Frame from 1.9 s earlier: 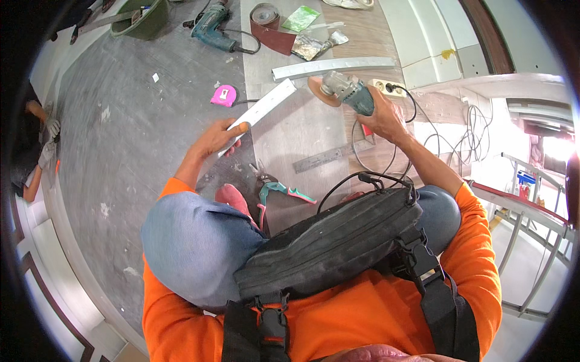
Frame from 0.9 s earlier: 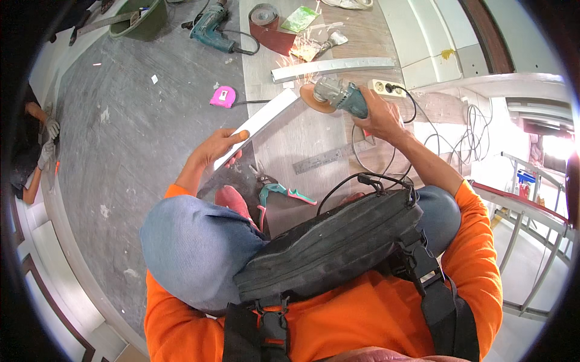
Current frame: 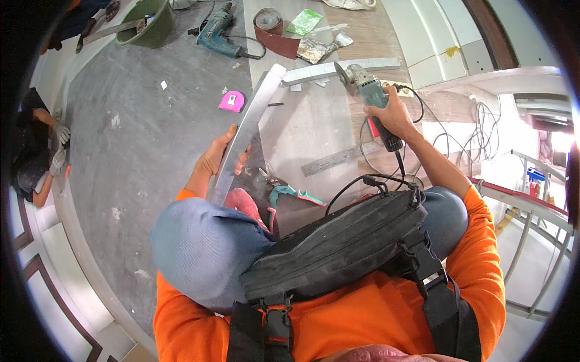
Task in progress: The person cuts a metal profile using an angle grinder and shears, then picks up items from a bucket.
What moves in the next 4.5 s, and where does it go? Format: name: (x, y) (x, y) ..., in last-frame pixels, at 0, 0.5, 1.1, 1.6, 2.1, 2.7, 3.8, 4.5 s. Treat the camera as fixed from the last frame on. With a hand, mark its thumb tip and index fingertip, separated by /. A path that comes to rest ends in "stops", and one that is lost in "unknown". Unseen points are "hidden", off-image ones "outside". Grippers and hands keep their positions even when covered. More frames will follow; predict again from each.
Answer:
angle grinder: (372, 96) (378, 108) (354, 131) (348, 131) (364, 112) (368, 35) stops
metal profile: (246, 129) (245, 112) (229, 137) (223, 141) (218, 145) (218, 145) (209, 152) (144, 107)
left hand: (233, 123)/(250, 148) (232, 137)/(226, 126) (212, 159)/(210, 136) (269, 114)/(266, 105) (197, 151)/(194, 144) (183, 186)/(181, 180) (210, 163)/(201, 146) (163, 129)/(145, 123)
right hand: (368, 109)/(384, 88) (379, 109)/(376, 116) (360, 129)/(345, 131) (352, 135)/(337, 140) (358, 130)/(360, 124) (359, 32)/(360, 39) (352, 48)/(367, 37) (358, 164)/(363, 154)

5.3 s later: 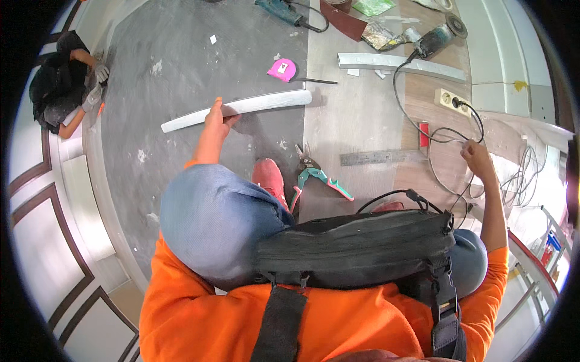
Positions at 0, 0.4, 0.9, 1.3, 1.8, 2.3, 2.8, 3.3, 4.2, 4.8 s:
metal profile: (236, 108) (242, 103) (241, 107) (243, 116) (244, 116) (259, 119) stops
green bucket of tools: outside outside outside outside outside outside outside outside (394, 16) (400, 24)
hammer with red and black handle: hidden hidden hidden hidden hidden hidden outside outside outside (407, 43)
left hand: (218, 98)/(222, 104) (242, 109)/(233, 115) (249, 116)/(242, 97) (259, 124)/(252, 104) (260, 123)/(254, 106) (274, 124)/(269, 103) (282, 126)/(277, 97) (282, 127)/(278, 97) (274, 128)/(273, 98) (277, 128)/(274, 98)
right hand: (464, 152)/(466, 150) (432, 87)/(431, 79) (423, 110)/(421, 106) (421, 110)/(419, 105) (423, 116)/(420, 109) (414, 98)/(413, 94) outside outside (427, 35)/(420, 26) (401, 38)/(396, 34)

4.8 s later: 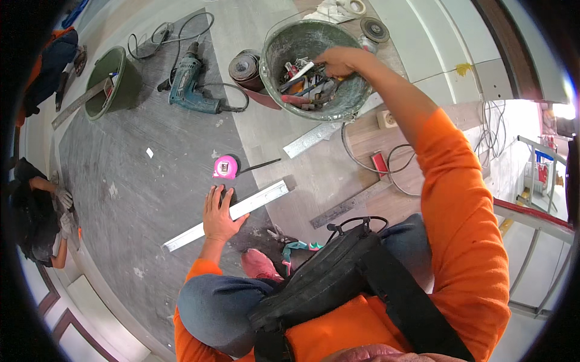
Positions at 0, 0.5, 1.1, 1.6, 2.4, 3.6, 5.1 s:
hammer with worn red handle: (302, 100) (302, 100) (302, 100) (302, 100) (302, 100) (327, 72) (329, 96)
hammer with red and black handle: (333, 83) (348, 79) hidden hidden (339, 59) stops
right hand: (326, 72)/(319, 68) (348, 76)/(347, 78) (336, 57)/(337, 53) (314, 59)/(313, 53) (343, 80)/(333, 82) (347, 67)/(343, 66) (347, 97)/(332, 98)

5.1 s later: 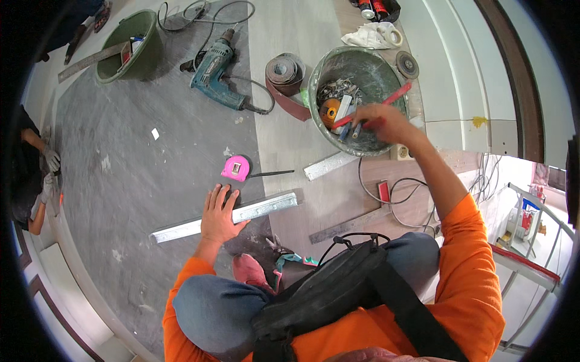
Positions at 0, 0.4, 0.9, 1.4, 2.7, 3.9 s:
white paint bucket with dark label: hidden outside outside outside (280, 18) (281, 30)
left hand: (246, 219)/(237, 191) (249, 219)/(238, 191) (198, 142)/(189, 134) (215, 116)/(194, 105) stops
right hand: (372, 125)/(358, 123) (398, 120)/(415, 104) (385, 66)/(395, 38) outside (312, 38)/(309, 34) (297, 43)/(300, 43)

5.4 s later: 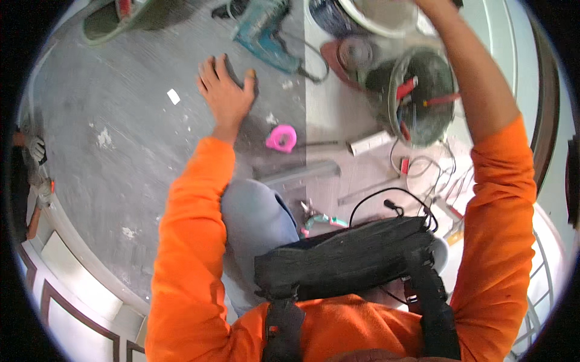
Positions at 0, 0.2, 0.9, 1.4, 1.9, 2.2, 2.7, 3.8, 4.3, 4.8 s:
metal profile: (285, 176) (285, 176) (262, 175) (283, 180) (277, 171) (271, 164) (261, 166) (259, 182) (258, 177) (254, 171)
teal and pink tin snips: (316, 219) (316, 219) (316, 219) (316, 219) (308, 213) (345, 180) (330, 164) (347, 191) (380, 180) (370, 201)
small metal nail: hidden hidden (362, 185) (315, 196) (265, 171) (260, 163) hidden (295, 155) (294, 155) (295, 148)
left hand: (253, 71)/(223, 54) (248, 67)/(220, 51) (254, 191)/(254, 175) (317, 196)/(318, 188) (269, 174)/(268, 170) (263, 167)/(261, 163) (254, 162)/(251, 156) (297, 158)/(299, 153) (299, 157)/(301, 150) (297, 148)/(296, 144)
right hand: outside (414, 37)/(413, 36) (363, 187)/(363, 181) (317, 198)/(314, 195) (309, 221)/(301, 215) (317, 199)/(314, 190) (312, 172)/(305, 158) (356, 200)/(344, 176) (376, 194)/(372, 177) (367, 219)/(358, 201)

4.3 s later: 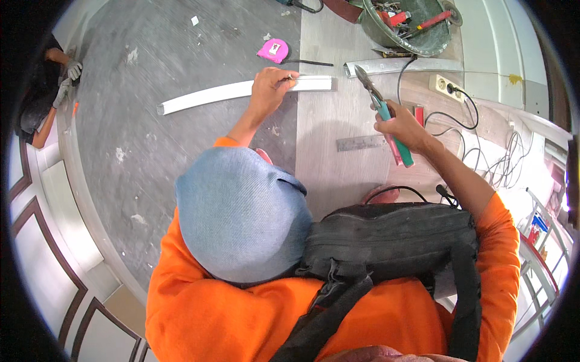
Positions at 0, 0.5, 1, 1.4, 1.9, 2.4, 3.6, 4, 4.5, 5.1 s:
metal profile: (245, 89) (243, 83) (241, 75) stops
teal and pink tin snips: (382, 109) (369, 129) (368, 110) (349, 86) (331, 86) (329, 67) (330, 69) (319, 78) (332, 67) (361, 70)
small metal nail: (286, 80) (288, 73) (287, 67) (291, 69) (294, 71) (294, 71) (297, 69) (291, 72) (295, 70) (275, 53)
left hand: (292, 83)/(295, 76) (291, 73)/(290, 69) (295, 65)/(295, 61) (301, 69)/(301, 63) (299, 72)/(300, 66) (302, 72)/(300, 68) (304, 72)/(300, 69) (301, 73)/(298, 69) (303, 71)/(300, 65) (285, 56)/(284, 51)
right hand: (378, 126)/(374, 112) (366, 149)/(357, 139) (363, 130)/(372, 112) (341, 105)/(356, 89) (333, 105)/(345, 82) (326, 89)/(340, 69) (327, 86)/(340, 68) (328, 93)/(336, 75) (328, 84)/(341, 68) (349, 85)/(366, 76)

